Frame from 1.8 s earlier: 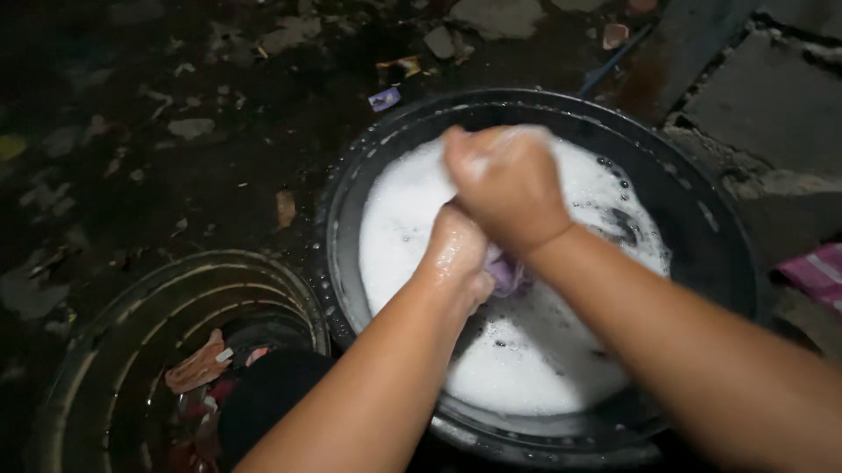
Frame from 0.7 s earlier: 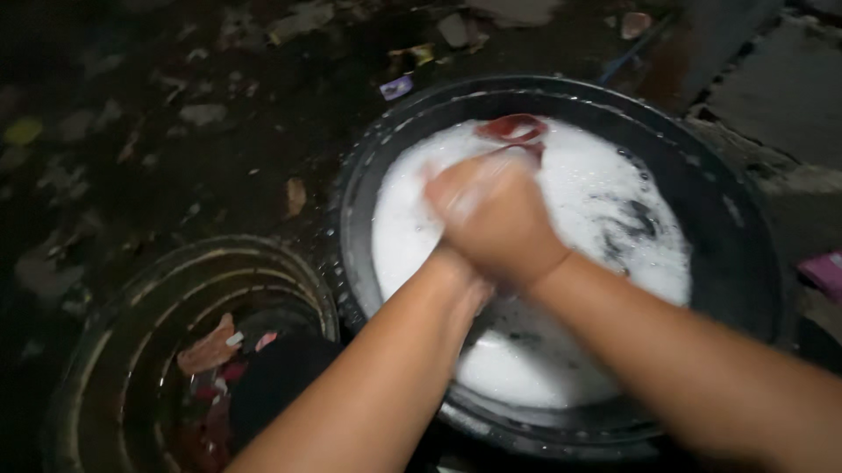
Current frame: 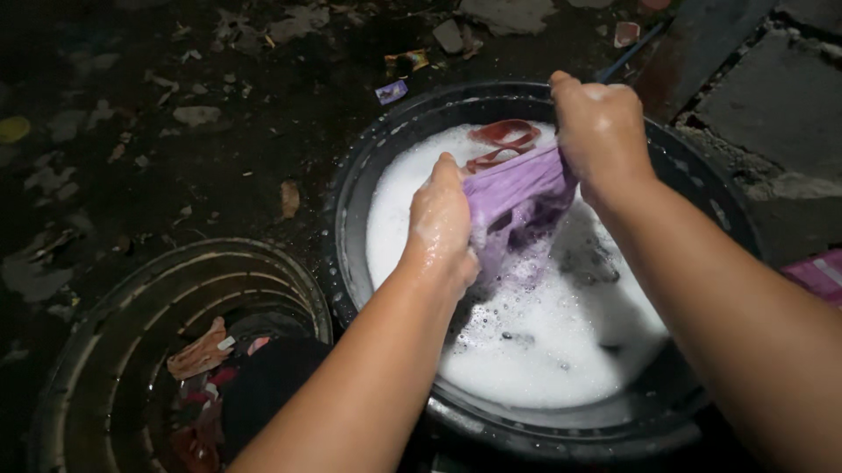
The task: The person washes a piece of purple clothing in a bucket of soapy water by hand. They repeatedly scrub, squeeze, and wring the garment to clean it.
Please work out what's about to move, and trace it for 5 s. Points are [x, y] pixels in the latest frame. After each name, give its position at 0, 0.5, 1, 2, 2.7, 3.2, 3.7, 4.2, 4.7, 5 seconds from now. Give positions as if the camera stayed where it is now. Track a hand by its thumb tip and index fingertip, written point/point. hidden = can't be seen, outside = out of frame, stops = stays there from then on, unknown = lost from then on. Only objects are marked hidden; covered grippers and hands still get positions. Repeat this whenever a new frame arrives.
purple garment: [516, 210] [514, 262] [511, 267] [512, 181] [523, 226] [532, 259] [544, 209] [526, 204] [506, 314] [502, 305]
left hand: [447, 158]/[487, 166] [487, 181]/[521, 183] [499, 164]/[536, 174] [417, 115]/[472, 128] [502, 156]/[533, 166] [532, 164]/[561, 174] [504, 117]/[532, 161] [500, 117]/[517, 151] [545, 190]/[554, 203] [531, 171]/[553, 180]
right hand: [560, 80]/[567, 108] [468, 135]/[468, 169] [466, 157]/[473, 179] [592, 43]/[592, 99] [444, 166]/[462, 197] [479, 121]/[477, 149] [588, 81]/[577, 128] [577, 57]/[554, 123] [423, 225]/[459, 233] [456, 176]/[467, 188]

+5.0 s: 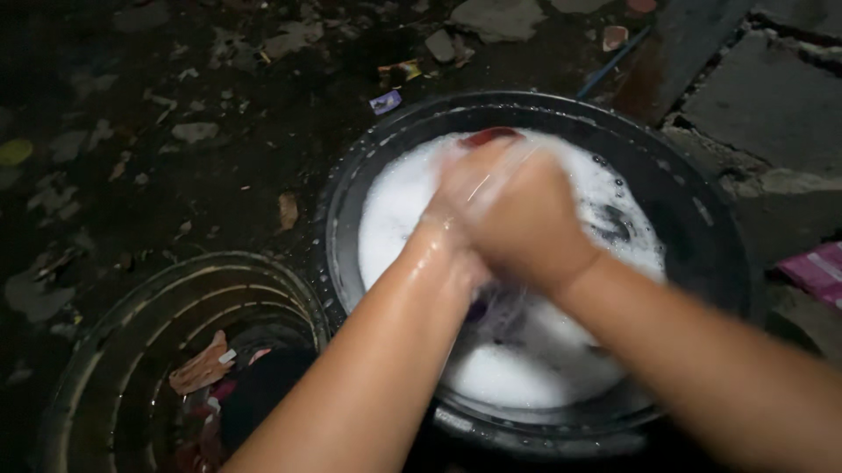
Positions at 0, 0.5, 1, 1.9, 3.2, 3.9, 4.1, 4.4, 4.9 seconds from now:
purple garment: [492, 306] [510, 252] [563, 220] [530, 224] [537, 190] [524, 272] [497, 314] [514, 298] [497, 232]
left hand: [518, 173]/[540, 182] [519, 142]/[517, 190] [485, 137]/[481, 193] [490, 145]/[510, 166] [485, 131]/[495, 137] [511, 145]/[542, 157] [535, 193]/[542, 214] [512, 158]/[545, 175] [468, 124]/[526, 126]
right hand: [442, 179]/[454, 191] [531, 103]/[492, 170] [588, 59]/[572, 102] [550, 118]/[557, 173] [557, 68]/[556, 115] [486, 105]/[480, 137] [439, 184]/[453, 200] [479, 143]/[493, 165] [557, 81]/[507, 165]

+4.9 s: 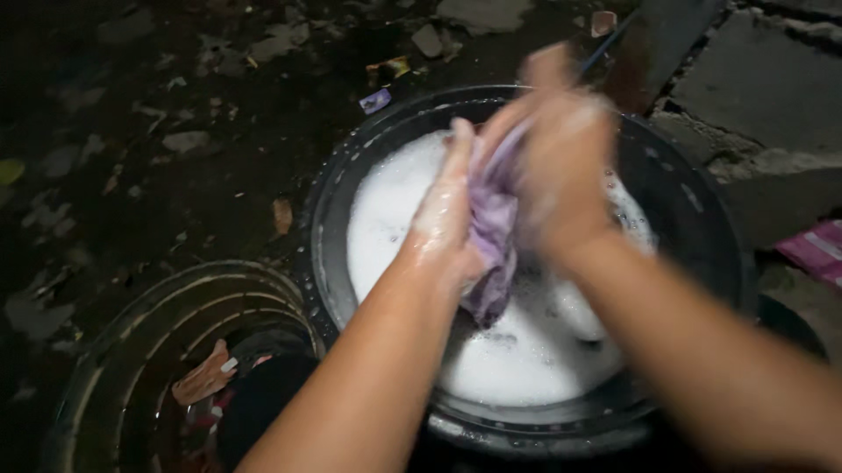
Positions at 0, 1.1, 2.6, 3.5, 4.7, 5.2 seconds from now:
purple garment: [493, 230] [506, 199] [525, 226] [509, 268] [485, 310] [526, 188]
left hand: [461, 121]/[521, 122] [495, 116]/[492, 120] [468, 171]/[492, 185] [487, 137]/[538, 148] [503, 245]/[517, 212] [457, 113]/[516, 146]
right hand: [551, 75]/[503, 162] [543, 116]/[541, 154] [590, 77]/[593, 122] [447, 139]/[457, 171] [480, 275]/[449, 209] [614, 73]/[577, 114]

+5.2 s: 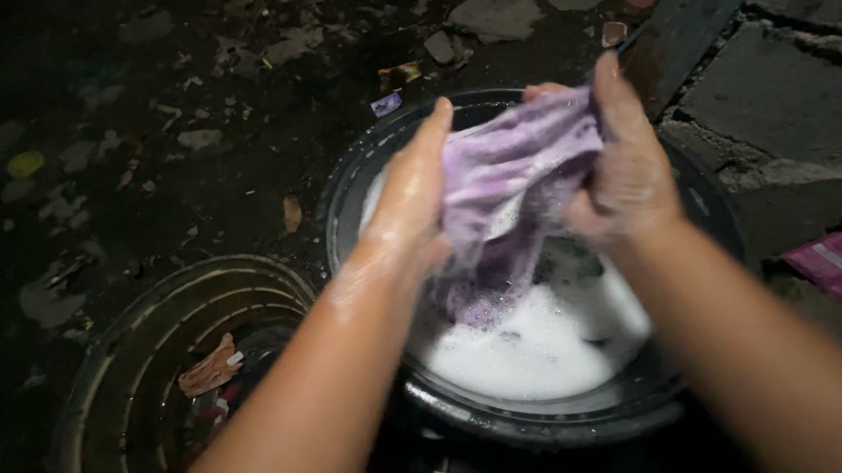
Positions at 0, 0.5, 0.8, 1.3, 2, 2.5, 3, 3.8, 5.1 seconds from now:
purple garment: [510, 191] [494, 310] [505, 266] [521, 232] [513, 250] [515, 229] [515, 202] [523, 228] [479, 281]
left hand: [443, 119]/[501, 151] [482, 144]/[535, 159] [508, 157]/[551, 183] [513, 127]/[519, 181] [508, 147]/[538, 166] [508, 163]/[534, 191] [487, 168]/[500, 193] [496, 105]/[523, 172] [441, 150]/[491, 152]
right hand: [590, 80]/[557, 119] [440, 197]/[440, 210] [482, 141]/[476, 149] [520, 99]/[509, 144] [480, 85]/[488, 137] [535, 47]/[546, 112] [547, 99]/[516, 129] [532, 56]/[554, 131] [478, 94]/[478, 173]

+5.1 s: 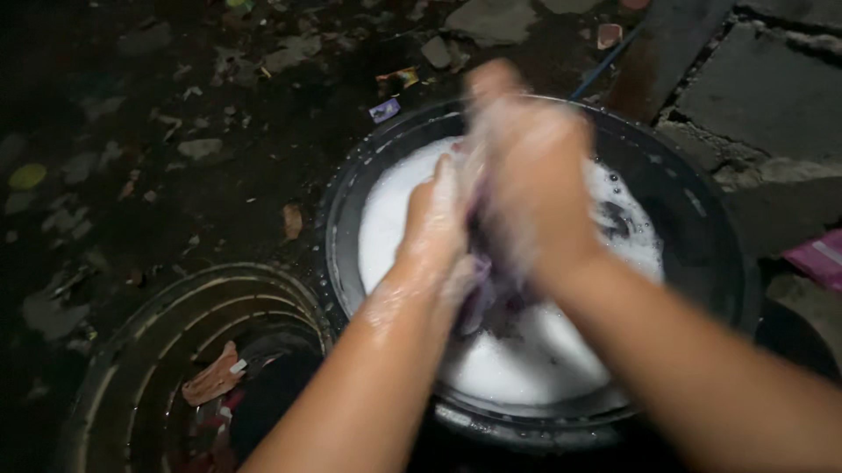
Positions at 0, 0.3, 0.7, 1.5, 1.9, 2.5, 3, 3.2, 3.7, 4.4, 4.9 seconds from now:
purple garment: [489, 282] [518, 285] [522, 250] [514, 165] [512, 294] [499, 252] [496, 241] [484, 227] [462, 237] [526, 182] [512, 289]
left hand: [452, 151]/[502, 154] [494, 166]/[538, 169] [520, 175]/[532, 182] [424, 115]/[464, 142] [489, 144]/[533, 153] [454, 184]/[463, 194] [493, 157]/[491, 167] [478, 134]/[477, 142] [457, 162]/[457, 170] [457, 78]/[477, 124] [521, 160]/[537, 174]
right hand: [493, 96]/[490, 174] [476, 90]/[477, 164] [525, 111]/[536, 154] [603, 63]/[542, 88] [467, 136]/[469, 174] [560, 194]/[537, 202] [502, 132]/[502, 153] [508, 216]/[509, 231] [492, 121]/[477, 155] [605, 64]/[569, 108] [459, 124]/[474, 156]

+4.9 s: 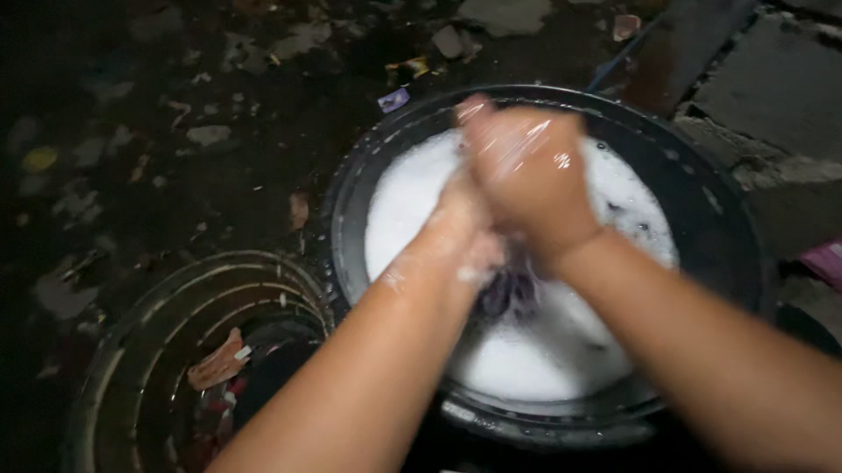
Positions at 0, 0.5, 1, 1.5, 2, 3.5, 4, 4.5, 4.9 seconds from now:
purple garment: [510, 286] [488, 234] [512, 265] [512, 228] [483, 292] [520, 253] [513, 223] [509, 221] [504, 220]
left hand: [519, 155]/[536, 169] [490, 126]/[487, 171] [493, 136]/[544, 153] [501, 107]/[523, 159] [468, 120]/[504, 128] [509, 135]/[542, 148] [497, 156]/[535, 167] [500, 156]/[536, 157] [516, 125]/[512, 138]
right hand: [453, 119]/[469, 152] [486, 157]/[497, 170] [464, 84]/[486, 127] [530, 79]/[501, 142] [432, 119]/[456, 152] [480, 99]/[477, 131] [588, 52]/[552, 113] [437, 168]/[449, 176] [548, 77]/[507, 149]

